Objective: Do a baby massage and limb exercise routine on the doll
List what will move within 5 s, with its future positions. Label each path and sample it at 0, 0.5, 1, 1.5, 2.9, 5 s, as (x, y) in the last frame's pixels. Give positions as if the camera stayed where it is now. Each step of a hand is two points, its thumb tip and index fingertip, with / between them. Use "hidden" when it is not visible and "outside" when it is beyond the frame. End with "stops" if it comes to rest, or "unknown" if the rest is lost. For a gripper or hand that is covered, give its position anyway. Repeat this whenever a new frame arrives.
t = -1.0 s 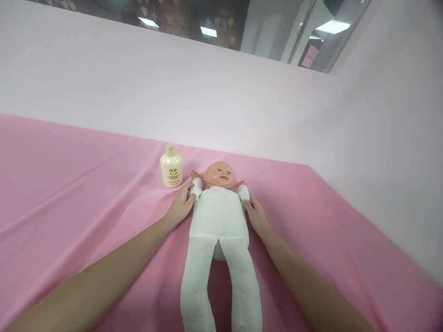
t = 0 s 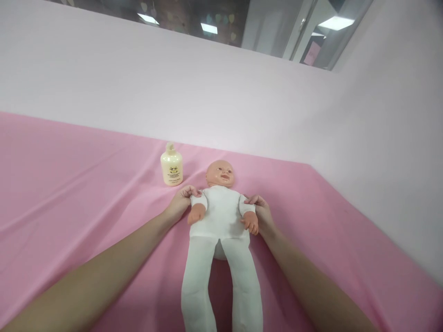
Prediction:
left hand: (199, 200)/(195, 195) (198, 193)/(196, 181) (197, 190)/(197, 177) (196, 190)/(199, 185) (199, 195)/(197, 190) (198, 197)/(201, 186)
right hand: (246, 203)/(251, 205) (251, 198)/(252, 188) (250, 196)/(252, 187) (248, 198)/(246, 191) unknown

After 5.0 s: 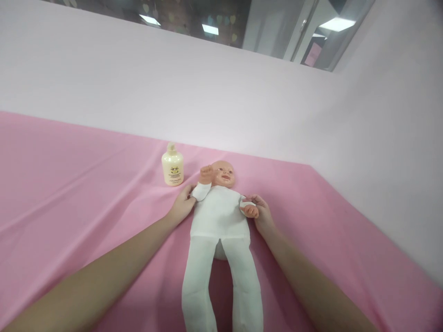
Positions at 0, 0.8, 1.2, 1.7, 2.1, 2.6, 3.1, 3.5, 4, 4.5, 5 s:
left hand: (198, 197)/(202, 186) (200, 192)/(194, 176) (201, 193)/(197, 178) (201, 193)/(195, 181) (199, 190)/(194, 183) (198, 192)/(197, 187) (198, 193)/(198, 191) (198, 192)/(198, 190) (197, 193)/(197, 186) stops
right hand: (248, 206)/(247, 201) (249, 197)/(252, 187) (248, 198)/(250, 187) (247, 198)/(250, 187) (247, 198)/(251, 187) (246, 199)/(247, 187) stops

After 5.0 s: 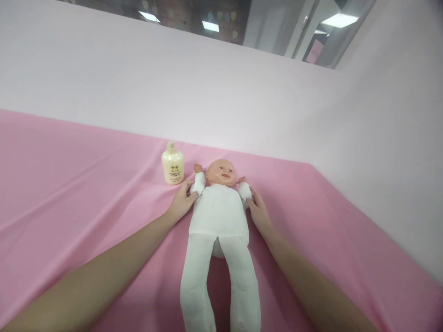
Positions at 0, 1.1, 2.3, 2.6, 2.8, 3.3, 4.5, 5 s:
left hand: (198, 192)/(197, 183) (198, 192)/(198, 183) (194, 197)/(195, 196) (198, 196)/(199, 189) (197, 193)/(196, 180) (200, 191)/(196, 174) (195, 191)/(197, 196) (199, 196)/(198, 187)
right hand: (247, 198)/(248, 186) (247, 199)/(248, 186) (243, 203)/(252, 209) unknown

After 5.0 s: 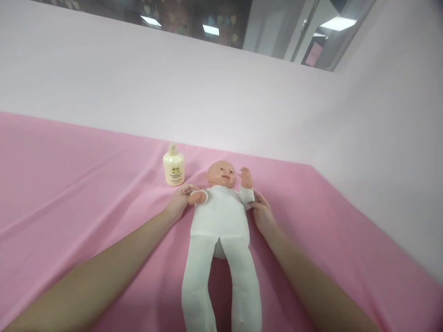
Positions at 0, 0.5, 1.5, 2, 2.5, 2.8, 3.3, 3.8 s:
left hand: (200, 197)/(200, 189) (200, 197)/(201, 189) (197, 186)/(198, 180) (198, 200)/(199, 190) (195, 201)/(197, 190) (199, 192)/(197, 181) (197, 188)/(200, 180) (199, 191)/(198, 181)

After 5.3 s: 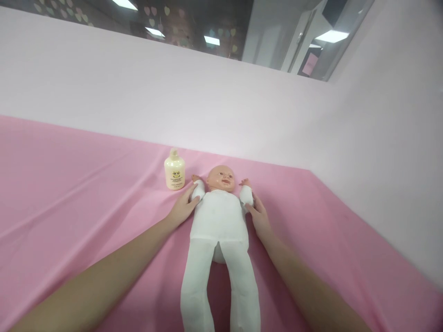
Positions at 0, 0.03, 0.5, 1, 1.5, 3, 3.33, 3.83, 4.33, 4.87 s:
right hand: (246, 204)/(249, 191) (246, 204)/(249, 190) (247, 206)/(247, 194) (245, 210)/(250, 210) (247, 207)/(247, 200) (246, 205)/(245, 199) (246, 207)/(245, 203) (245, 208)/(247, 205) (245, 209)/(248, 210) (249, 202)/(255, 189)

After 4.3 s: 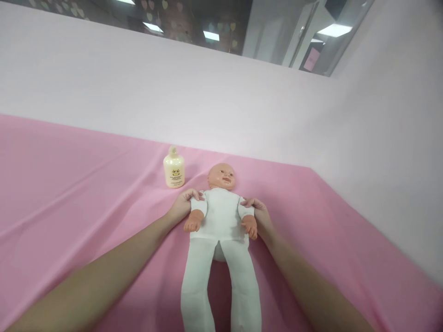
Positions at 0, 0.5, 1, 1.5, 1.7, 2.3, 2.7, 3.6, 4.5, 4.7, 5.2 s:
left hand: (203, 201)/(198, 199) (200, 192)/(191, 183) (199, 192)/(197, 184) (199, 193)/(198, 195) (200, 193)/(199, 192) (199, 200)/(196, 192) (195, 203)/(194, 197) (200, 191)/(194, 183) (202, 195)/(197, 182) stops
right hand: (245, 207)/(248, 208) (250, 200)/(255, 187) (249, 198)/(250, 190) (246, 201)/(247, 190) (246, 201)/(247, 189) (246, 204)/(248, 197) (246, 205)/(248, 207) (249, 200)/(251, 192) (247, 200)/(250, 189) stops

